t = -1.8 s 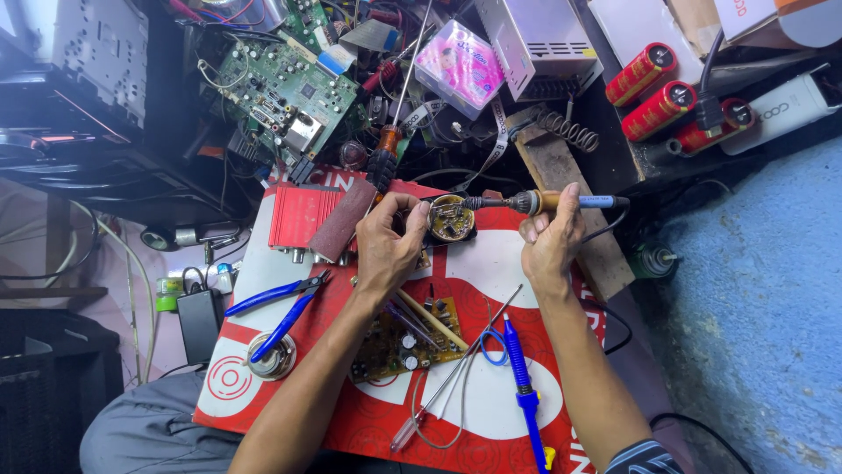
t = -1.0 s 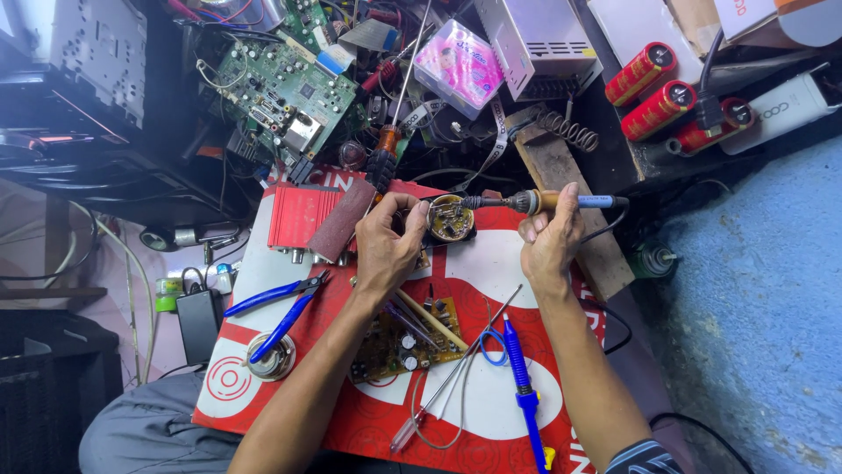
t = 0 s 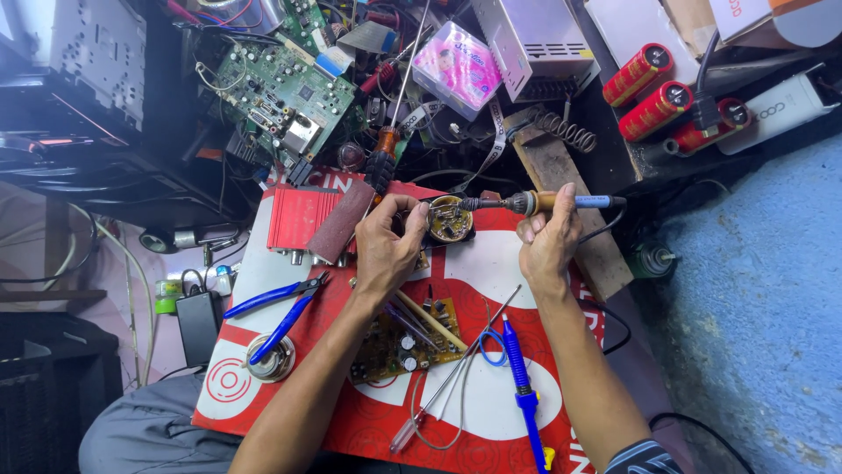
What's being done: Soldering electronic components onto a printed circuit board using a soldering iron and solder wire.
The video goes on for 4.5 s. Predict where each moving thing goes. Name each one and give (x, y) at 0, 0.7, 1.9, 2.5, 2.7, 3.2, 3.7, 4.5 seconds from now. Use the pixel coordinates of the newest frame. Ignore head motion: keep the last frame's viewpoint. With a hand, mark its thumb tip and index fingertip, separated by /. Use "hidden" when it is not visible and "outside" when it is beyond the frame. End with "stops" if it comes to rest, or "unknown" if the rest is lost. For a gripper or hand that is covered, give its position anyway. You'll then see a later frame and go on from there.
right hand: (573, 189)/(538, 195) (572, 189)/(537, 195) (573, 189)/(539, 196) (573, 188)/(536, 195) (575, 189)/(539, 194) (562, 190)/(530, 198) (545, 200)/(524, 203) (578, 189)/(542, 195)

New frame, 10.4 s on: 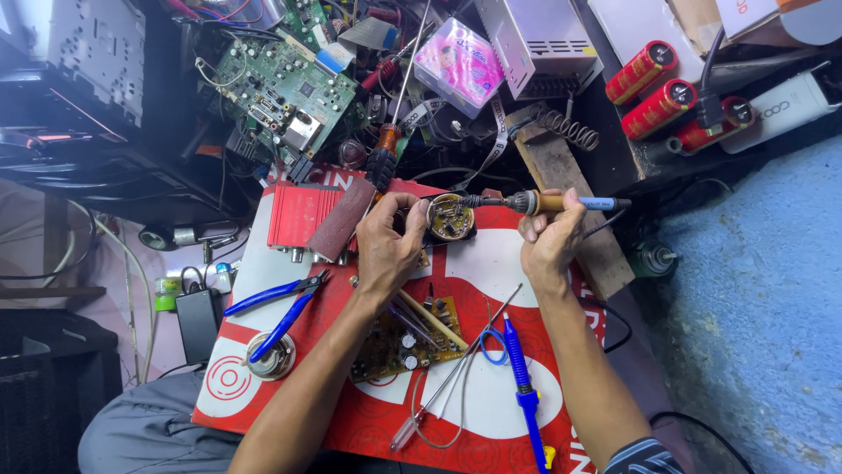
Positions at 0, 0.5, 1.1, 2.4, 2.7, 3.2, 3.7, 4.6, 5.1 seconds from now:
soldering iron with blue and orange handle: (538, 203) (538, 203) (538, 201) (544, 202) (543, 202) (542, 201) (549, 199) (558, 200) (552, 207)
reddish-brown sandpaper strip: (342, 217) (342, 217) (342, 217) (342, 217) (342, 217) (342, 217) (329, 230) (427, 212) (438, 217)
short thin solder wire: (428, 199) (427, 199) (428, 198) (433, 202) (433, 202) (428, 198) (402, 170) (403, 181) (404, 187)
left hand: (423, 201)/(422, 209) (423, 202)/(420, 208) (424, 202)/(423, 209) (428, 205)/(427, 214) (429, 205)/(426, 214) (423, 203)/(422, 210) (379, 182)/(389, 179) (435, 238)/(410, 214) (449, 239)/(421, 211)
right hand: (571, 190)/(542, 190) (572, 191)/(541, 191) (572, 190)/(541, 190) (583, 183)/(549, 203) (580, 184)/(545, 203) (580, 184)/(544, 202) (583, 186)/(545, 195) (594, 191)/(556, 195) (586, 194)/(549, 200)

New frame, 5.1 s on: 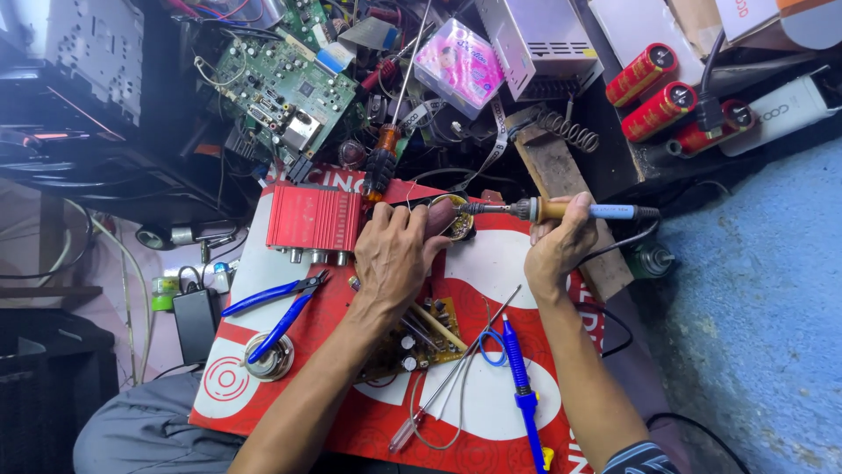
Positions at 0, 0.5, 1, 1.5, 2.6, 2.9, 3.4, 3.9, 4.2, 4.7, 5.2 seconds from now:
soldering iron with blue and orange handle: (553, 209) (550, 210) (535, 218) (532, 223) (527, 229) (526, 234) (525, 231) (528, 232) (527, 231) (534, 231) (527, 233)
left hand: (449, 241)/(422, 213) (434, 220)/(422, 204) stops
right hand: (587, 197)/(550, 203) (582, 198)/(546, 203) (557, 206)/(530, 209) (549, 214)/(527, 213) (539, 219)/(525, 213) (534, 226)/(517, 220) (534, 227)/(522, 218) (544, 228)/(526, 223) (540, 226)/(525, 221) (551, 228)/(532, 221) (540, 228)/(522, 222)

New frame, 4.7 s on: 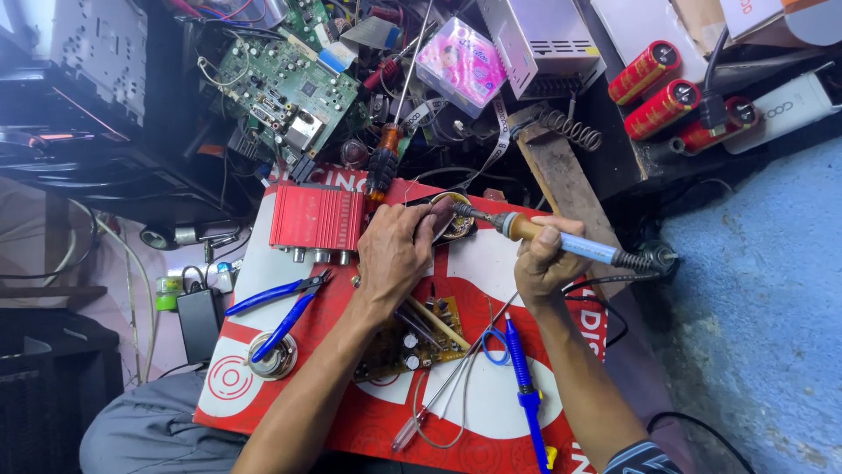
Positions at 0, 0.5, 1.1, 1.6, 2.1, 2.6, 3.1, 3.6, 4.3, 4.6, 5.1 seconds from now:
soldering iron with blue and orange handle: (537, 232) (530, 234) (534, 229) (533, 234) (532, 231) (562, 206) (556, 212) (536, 231) (531, 234) stops
right hand: (554, 228)/(535, 221) (544, 228)/(526, 222) (550, 224)/(533, 217) (547, 229)/(529, 221) (544, 222)/(528, 217) (597, 196)/(561, 203) (590, 200)/(551, 207) (554, 227)/(534, 221) (516, 219)/(511, 230) (520, 221)/(517, 226) (516, 223)/(515, 224)

